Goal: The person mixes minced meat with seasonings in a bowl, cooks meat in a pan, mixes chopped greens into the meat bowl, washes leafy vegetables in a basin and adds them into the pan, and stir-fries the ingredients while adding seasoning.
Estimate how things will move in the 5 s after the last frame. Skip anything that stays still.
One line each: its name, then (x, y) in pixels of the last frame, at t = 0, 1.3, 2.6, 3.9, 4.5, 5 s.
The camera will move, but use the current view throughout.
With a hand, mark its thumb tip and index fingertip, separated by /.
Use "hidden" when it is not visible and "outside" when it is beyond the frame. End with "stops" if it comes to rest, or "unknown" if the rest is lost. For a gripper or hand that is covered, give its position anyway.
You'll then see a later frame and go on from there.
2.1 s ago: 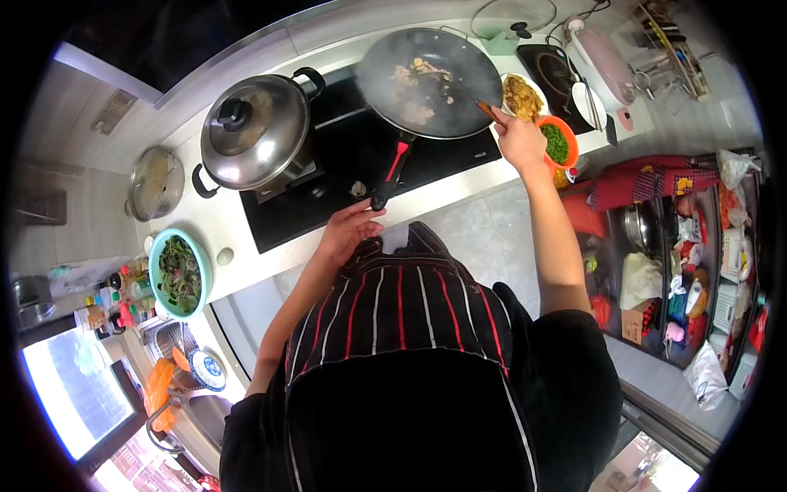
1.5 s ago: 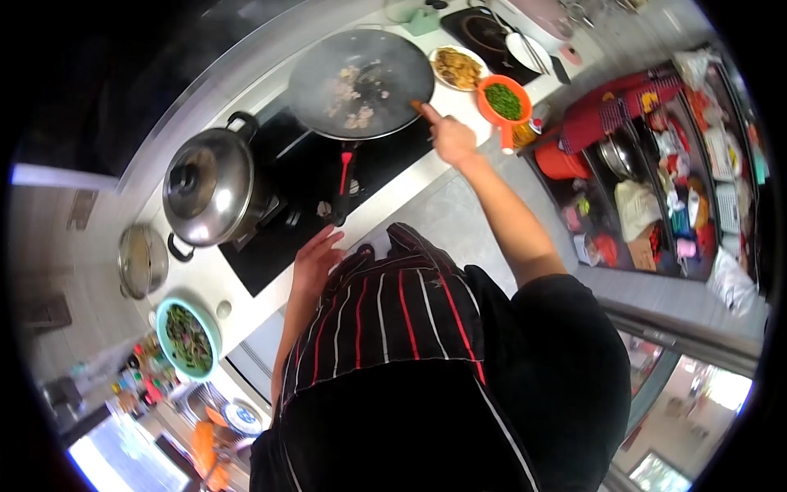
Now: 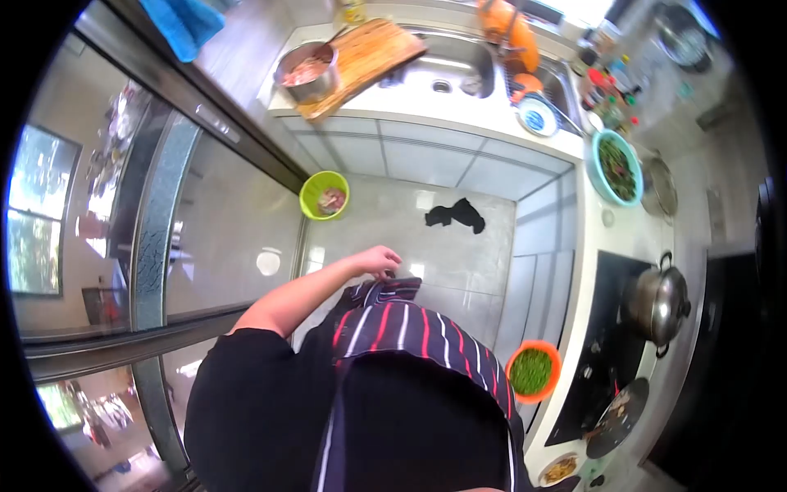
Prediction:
orange plastic scoop with handle: (532, 371) (273, 40) (279, 18) stops
chopped green herbs: (530, 371) (289, 49) (304, 55) stops
left hand: (397, 265)/(401, 259) (288, 76)/(282, 78) (277, 58)/(277, 60) (276, 57)/(275, 58) (273, 63)/(273, 63) (282, 57)/(281, 55)
right hand: (499, 375)/(496, 378) (316, 25)/(319, 32) (272, 43)/(264, 42) (266, 43)/(264, 42) (277, 48)/(275, 48) (271, 44)/(273, 39)

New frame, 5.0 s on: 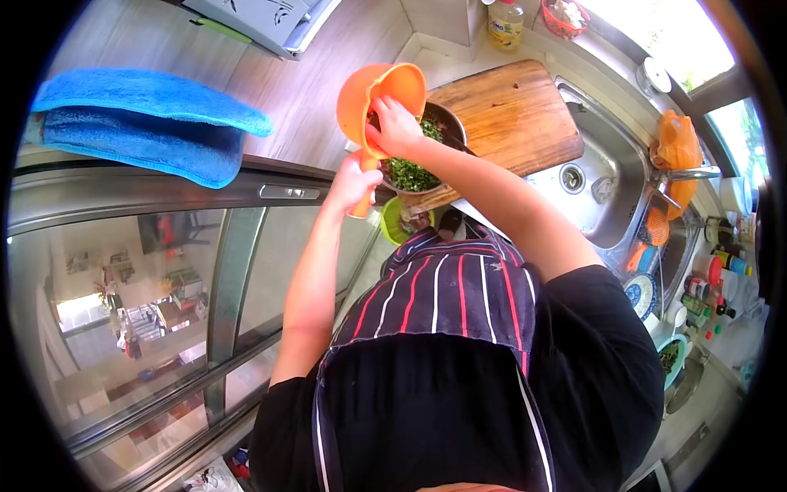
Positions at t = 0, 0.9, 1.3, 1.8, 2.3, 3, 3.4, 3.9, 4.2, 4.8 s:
left hand: (381, 176)/(381, 161) (373, 182)/(371, 168) (370, 185)/(370, 169) (372, 186)/(374, 167) (368, 181)/(367, 162) (371, 178)/(368, 167) (371, 176)/(368, 166) (367, 179)/(367, 168) stops
right hand: (366, 123)/(371, 107) (361, 139)/(360, 137) (362, 143)/(361, 138) (370, 144)/(372, 141) (378, 135)/(386, 134) (367, 127)/(372, 127) (358, 118)/(356, 115) (341, 123)/(336, 121) (343, 133)/(340, 133) (369, 141)/(369, 142)

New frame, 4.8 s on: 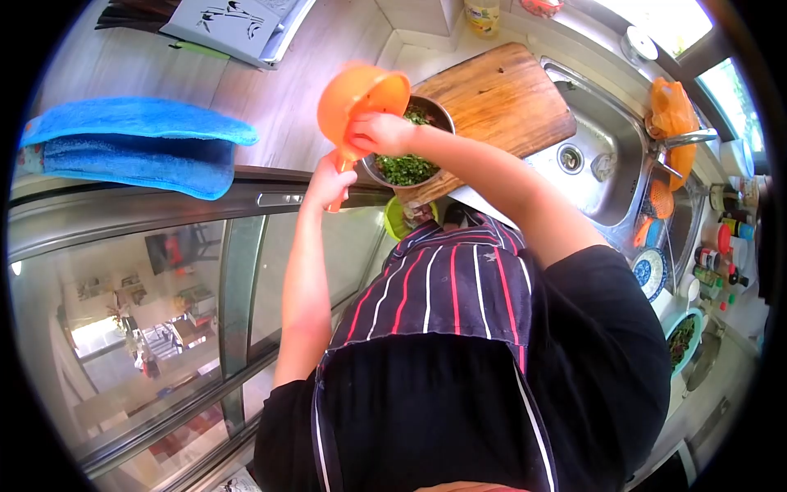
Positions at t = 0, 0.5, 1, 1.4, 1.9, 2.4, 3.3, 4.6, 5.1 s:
orange plastic scoop with handle: (360, 111) (367, 114) (351, 108) (352, 107) (361, 98) (650, 148) (643, 153) (635, 141) (548, 85)
left hand: (354, 176)/(354, 162) (359, 177)/(359, 153) (357, 170)/(356, 149) (358, 166)/(355, 154) (352, 167)/(355, 156) (621, 158)/(617, 167) (625, 169)/(621, 172) (618, 161)/(615, 165) (537, 123)/(543, 124)
right hand: (355, 140)/(356, 140) (372, 128)/(372, 121) (364, 133)/(366, 131) (377, 143)/(373, 138) (450, 91)/(441, 83) (669, 175)/(678, 163) (668, 178)/(666, 170) (643, 146)/(637, 144) (673, 154)/(670, 155)

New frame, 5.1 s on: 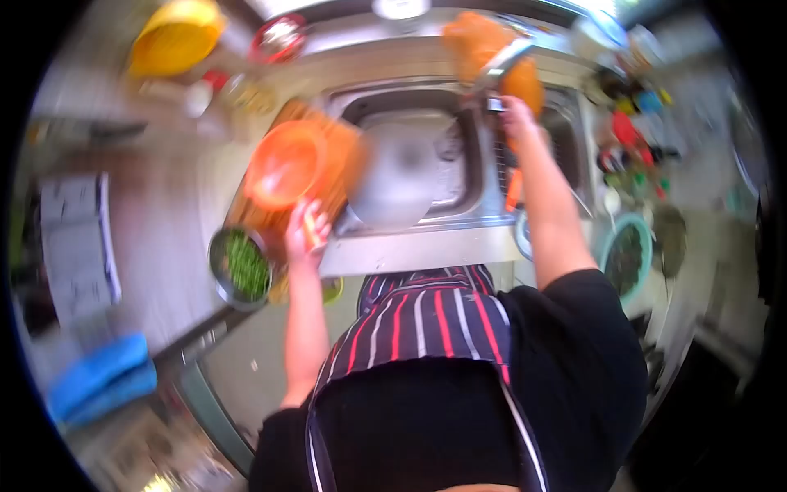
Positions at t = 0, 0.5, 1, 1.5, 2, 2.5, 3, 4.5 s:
orange plastic scoop with handle: (288, 166) (295, 191) (308, 196) stops
teal plastic basin: (626, 258) (626, 258) (626, 258) (626, 258) (624, 264) (629, 265) (630, 268) (610, 454)
green and purple leafy vegetables: (625, 260) (625, 260) (625, 260) (625, 260) (625, 260) (623, 258) (614, 256) (624, 469)
left hand: (301, 206)/(309, 200) (318, 209)/(330, 207) (434, 233)/(430, 212) (577, 314)/(569, 311) (604, 265)/(596, 259) (605, 268)/(602, 265) (602, 270)/(602, 266) (610, 452)/(612, 448)
right hand: (501, 94)/(499, 97) (404, 180)/(399, 162) (486, 353)/(486, 337) (494, 400)/(489, 392) (564, 387)/(567, 382) (620, 266)/(643, 253) (619, 267)/(625, 254) (632, 480)/(637, 476)

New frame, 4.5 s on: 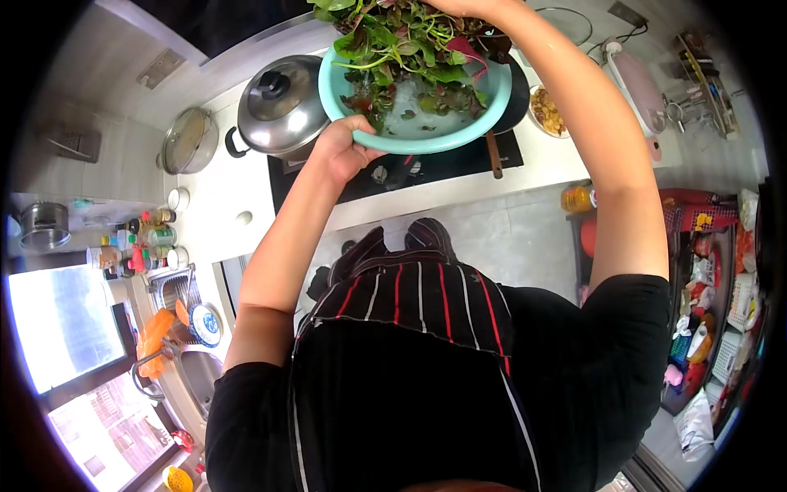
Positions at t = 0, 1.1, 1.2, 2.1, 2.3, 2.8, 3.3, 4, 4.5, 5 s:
teal plastic basin: (414, 92) (427, 69) (423, 65) (398, 65) (408, 65) (422, 69) (417, 68) (416, 77) (387, 91) (329, 116)
green and purple leafy vegetables: (406, 37) outside outside (386, 71) (384, 80) (394, 106) (415, 40) (441, 8) (473, 72) (457, 80)
left hand: (372, 127)/(372, 117) (387, 106)/(385, 102) (383, 108)/(379, 102) (363, 116)/(356, 111) (376, 113)/(370, 106) (385, 114)/(385, 109) (380, 111)/(377, 106) (376, 122)/(377, 114) (343, 147)/(346, 135) (296, 183)/(299, 171)
right hand: outside outside outside (439, 8)/(429, 4) (381, 71)/(372, 29) (404, 103)/(373, 93) (426, 19)/(407, 15) outside (469, 50)/(464, 34) (345, 47)/(333, 40)

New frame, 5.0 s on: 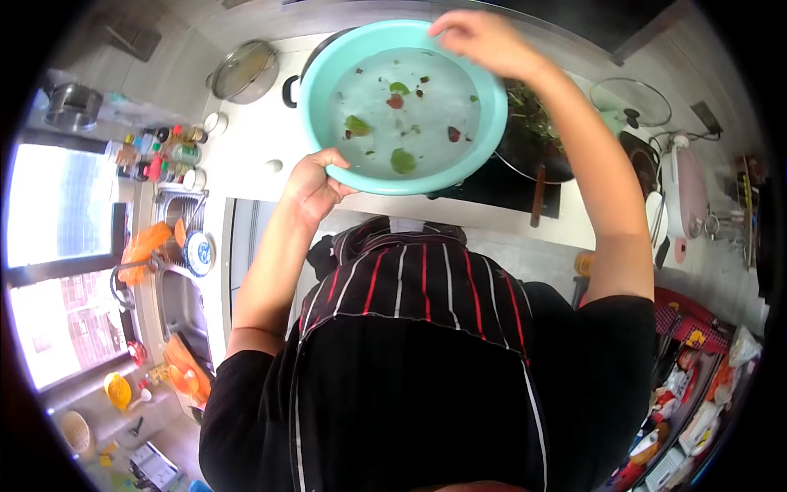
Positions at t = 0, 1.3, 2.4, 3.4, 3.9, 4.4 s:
teal plastic basin: (403, 107) (180, 169) (211, 162) (231, 164) stops
spatula with wooden handle: (540, 183) (540, 183) (540, 183) (540, 183) (545, 177) (591, 151)
left hand: (345, 161)/(351, 149) (195, 204)/(202, 194) (218, 209)/(222, 200) (341, 214)/(342, 205) (468, 186)/(465, 179) (471, 184)/(469, 183)
right hand: (445, 46)/(435, 32) (204, 169)/(220, 165) (228, 56)/(230, 65) (559, 90)/(554, 74) (540, 197)/(556, 191) (608, 171)/(606, 155)

